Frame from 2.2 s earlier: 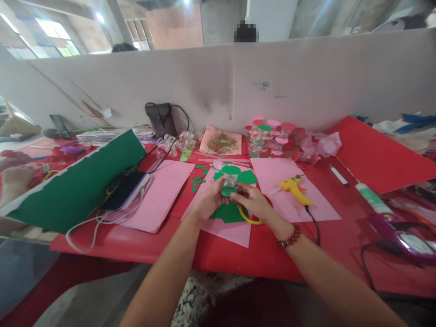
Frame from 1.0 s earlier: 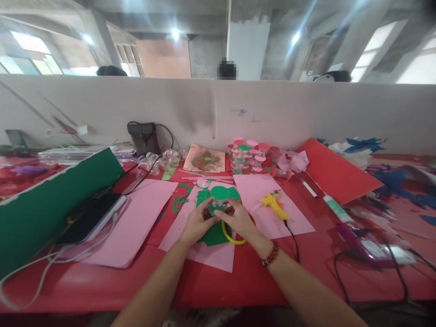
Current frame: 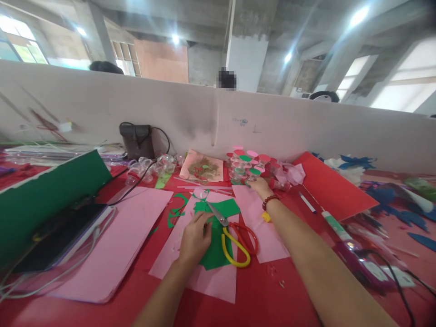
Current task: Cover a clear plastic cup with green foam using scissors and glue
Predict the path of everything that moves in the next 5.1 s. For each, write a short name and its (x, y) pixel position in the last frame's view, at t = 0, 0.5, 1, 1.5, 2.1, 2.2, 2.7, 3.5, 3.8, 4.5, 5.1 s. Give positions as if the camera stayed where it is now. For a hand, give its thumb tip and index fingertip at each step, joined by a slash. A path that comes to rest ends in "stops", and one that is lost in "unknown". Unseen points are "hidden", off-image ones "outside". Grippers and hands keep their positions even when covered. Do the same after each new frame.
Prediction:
clear plastic cup with red-tinged rim: hidden hidden hidden hidden hidden hidden hidden hidden (141, 169) (156, 178) (194, 212)
yellow hot glue gun: (267, 216) (267, 216) (277, 220) (279, 219) (282, 223) stops
red foam disc: hidden hidden hidden hidden hidden hidden hidden hidden hidden (157, 181) (237, 205)
left hand: (208, 223)/(215, 216) (205, 220)/(211, 213) (199, 213)/(200, 208) (193, 216)/(195, 206) (189, 214)/(195, 215) (188, 216)/(194, 214) (184, 211)/(184, 222) (188, 204)/(191, 218) (149, 178)/(148, 176) (165, 184)/(159, 174) (202, 220)/(194, 203)
right hand: (247, 183)/(249, 184) (250, 181)/(249, 180) (283, 230)/(279, 220) (284, 227)/(277, 220) (220, 216)/(215, 214) (222, 218)/(218, 215) (224, 217)/(220, 215) (218, 224)/(214, 222) (213, 233)/(207, 230) (214, 226)/(210, 224) (234, 208)/(236, 214)

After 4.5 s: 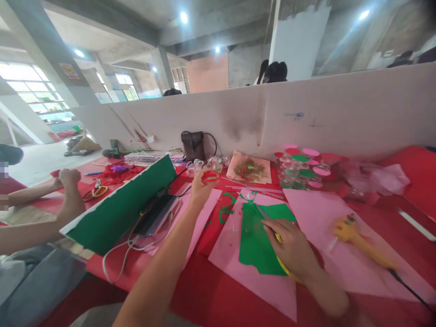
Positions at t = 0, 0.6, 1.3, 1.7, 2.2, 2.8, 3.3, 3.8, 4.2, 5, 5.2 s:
clear plastic cup with red-tinged rim: (210, 174) (244, 210) (252, 219) (266, 225) (264, 226) (267, 229) (273, 230) (273, 231) (267, 223) (252, 215) (251, 213)
yellow hot glue gun: (361, 243) (361, 243) (361, 243) (361, 243) (361, 243) (361, 243) (361, 243) (361, 243) (361, 243) (355, 235) (352, 232)
red foam disc: (211, 177) (291, 208) (309, 194) stops
left hand: (217, 181)/(212, 171) (252, 218)/(244, 201) (261, 229)/(255, 207) (277, 243)/(273, 215) (275, 240)/(268, 218) (279, 238)/(271, 225) (271, 232)/(269, 218) (279, 245)/(272, 217) (269, 237)/(263, 211) (246, 208)/(249, 203) (249, 212)/(247, 203)
right hand: (266, 228)/(260, 224) (287, 211)/(290, 219) (270, 223)/(265, 215) (274, 222)/(270, 212) (273, 221)/(270, 209) (271, 223)/(268, 211) (279, 225)/(268, 209) (285, 218)/(287, 203) (287, 215)/(286, 206) (363, 246)/(362, 239) (356, 245)/(357, 231)

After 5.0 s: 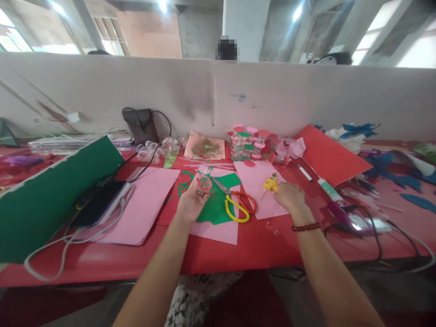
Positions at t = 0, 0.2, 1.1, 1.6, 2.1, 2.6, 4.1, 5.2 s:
yellow hot glue gun: (274, 186) (273, 185) (236, 183) (232, 188) (229, 189) (229, 190) stops
left hand: (199, 180)/(202, 177) (202, 184)/(201, 177) (193, 182)/(199, 179) (197, 183)/(198, 180) (199, 185)/(197, 183) stops
right hand: (278, 192)/(278, 188) (275, 193)/(277, 184) (231, 190)/(232, 197) (224, 195)/(229, 199) (223, 198)/(227, 200) (222, 198)/(225, 197) (219, 202)/(226, 204) (221, 200)/(230, 203)

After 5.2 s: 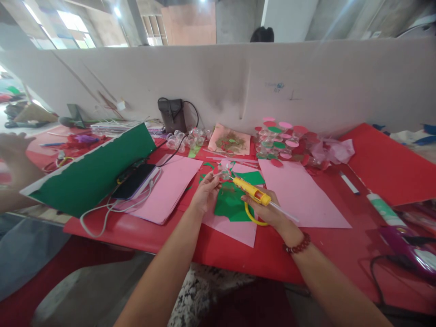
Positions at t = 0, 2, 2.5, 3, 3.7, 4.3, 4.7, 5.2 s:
clear plastic cup with red-tinged rim: (224, 175) (221, 179) (221, 180) (219, 180) stops
left hand: (220, 177)/(216, 174) (213, 172)/(221, 173) (214, 172)/(221, 178) (212, 171)/(223, 178) (213, 172)/(222, 182) (212, 171)/(222, 182) (211, 171)/(222, 180) (210, 169)/(220, 177)

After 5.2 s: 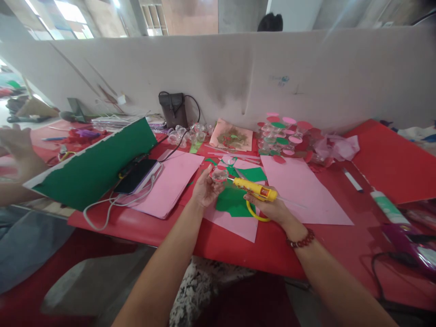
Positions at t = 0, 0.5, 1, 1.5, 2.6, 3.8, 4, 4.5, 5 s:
clear plastic cup with red-tinged rim: (219, 176) (219, 176) (220, 177) (222, 178) (230, 181) stops
left hand: (212, 164)/(221, 173) (212, 164)/(221, 173) (213, 164)/(220, 174) (216, 166)/(219, 177) (226, 175)/(231, 175) (226, 175)/(229, 178) stops
right hand: (244, 196)/(247, 198) (243, 196)/(248, 199) (245, 194)/(248, 195) (246, 193)/(251, 196) (246, 191)/(248, 193) stops

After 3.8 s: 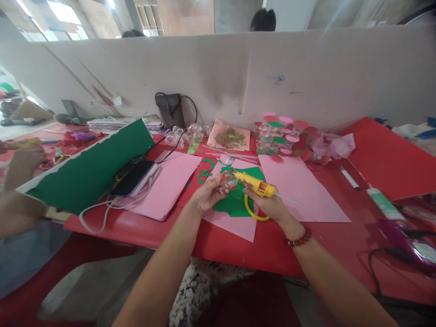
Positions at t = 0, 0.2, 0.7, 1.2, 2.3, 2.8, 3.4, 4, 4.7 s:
clear plastic cup with red-tinged rim: (229, 181) (229, 180) (229, 180) (229, 180) (231, 181) (229, 179) (223, 172) stops
yellow hot glue gun: (256, 184) (257, 184) (256, 184) (256, 184) (255, 185) (252, 187) (249, 191) (252, 187) (254, 186)
left hand: (224, 176)/(227, 178) (223, 175)/(226, 178) (223, 176)/(225, 178) (223, 176)/(224, 178) (227, 184)/(228, 177) (228, 183)/(226, 179) (222, 179)/(216, 170) stops

